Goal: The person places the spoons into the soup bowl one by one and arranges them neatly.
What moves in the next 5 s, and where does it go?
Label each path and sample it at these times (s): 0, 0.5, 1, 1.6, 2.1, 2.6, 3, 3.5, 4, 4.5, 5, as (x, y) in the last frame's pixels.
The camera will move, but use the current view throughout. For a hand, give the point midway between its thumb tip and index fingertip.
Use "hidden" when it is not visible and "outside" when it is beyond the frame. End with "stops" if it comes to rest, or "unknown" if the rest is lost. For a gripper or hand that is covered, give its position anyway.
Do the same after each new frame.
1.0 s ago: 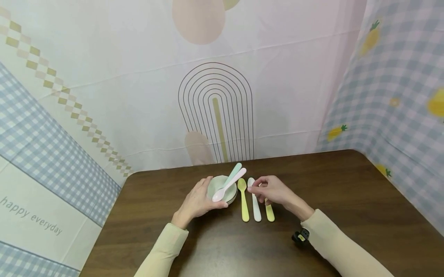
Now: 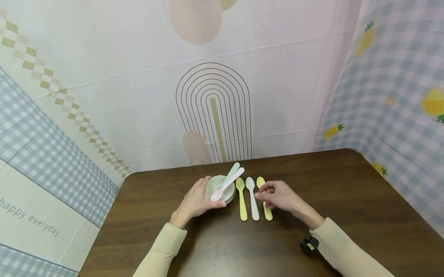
right hand: (258, 195) (263, 199) (269, 203) (269, 207) (269, 210) stops

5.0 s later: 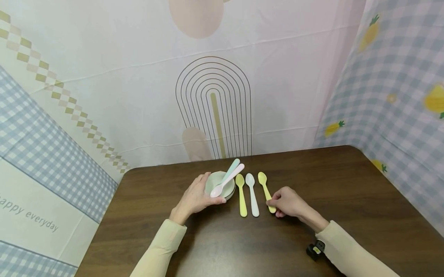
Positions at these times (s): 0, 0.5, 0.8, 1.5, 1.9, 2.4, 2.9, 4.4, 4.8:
yellow plastic spoon: (266, 192) (267, 190) (268, 188) (270, 182) (270, 180) (269, 179) (265, 180) (252, 186) (247, 186)
right hand: (270, 207) (270, 205) (272, 201) (274, 195) (275, 191) (274, 188) (274, 188) (265, 190) (260, 190)

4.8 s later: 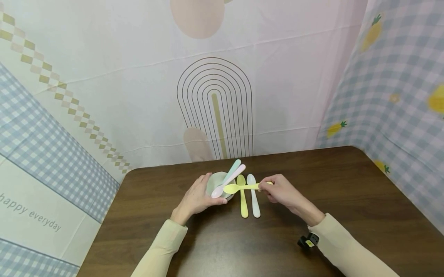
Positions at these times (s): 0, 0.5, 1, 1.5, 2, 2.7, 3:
yellow plastic spoon: (248, 187) (242, 187) (236, 187) (233, 187) (231, 186) (231, 183) hidden
right hand: (261, 190) (254, 190) (249, 190) (246, 189) (244, 187) (244, 183) unknown

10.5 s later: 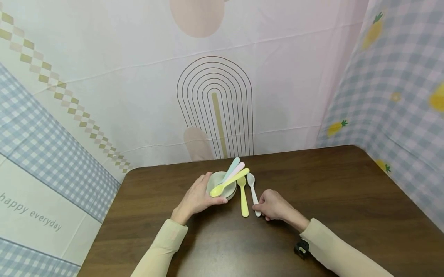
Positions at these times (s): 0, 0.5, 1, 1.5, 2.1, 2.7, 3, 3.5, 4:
white plastic spoon: (254, 195) (256, 193) (259, 190) (267, 186) (270, 184) (270, 182) (269, 182) (265, 182) (261, 183)
right hand: (259, 211) (258, 209) (260, 206) (266, 202) (270, 201) (272, 198) (272, 197) (272, 195) (271, 193)

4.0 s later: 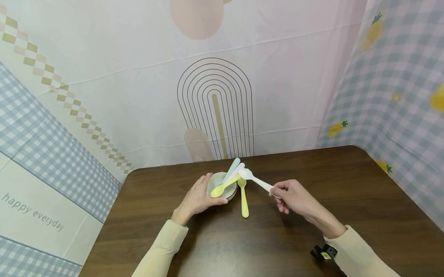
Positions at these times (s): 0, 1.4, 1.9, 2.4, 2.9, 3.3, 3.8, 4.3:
white plastic spoon: (261, 183) (245, 186) (238, 186) (234, 187) (232, 187) (232, 186) (231, 185) hidden
right hand: (271, 194) (259, 189) (252, 188) (247, 188) (245, 188) stops

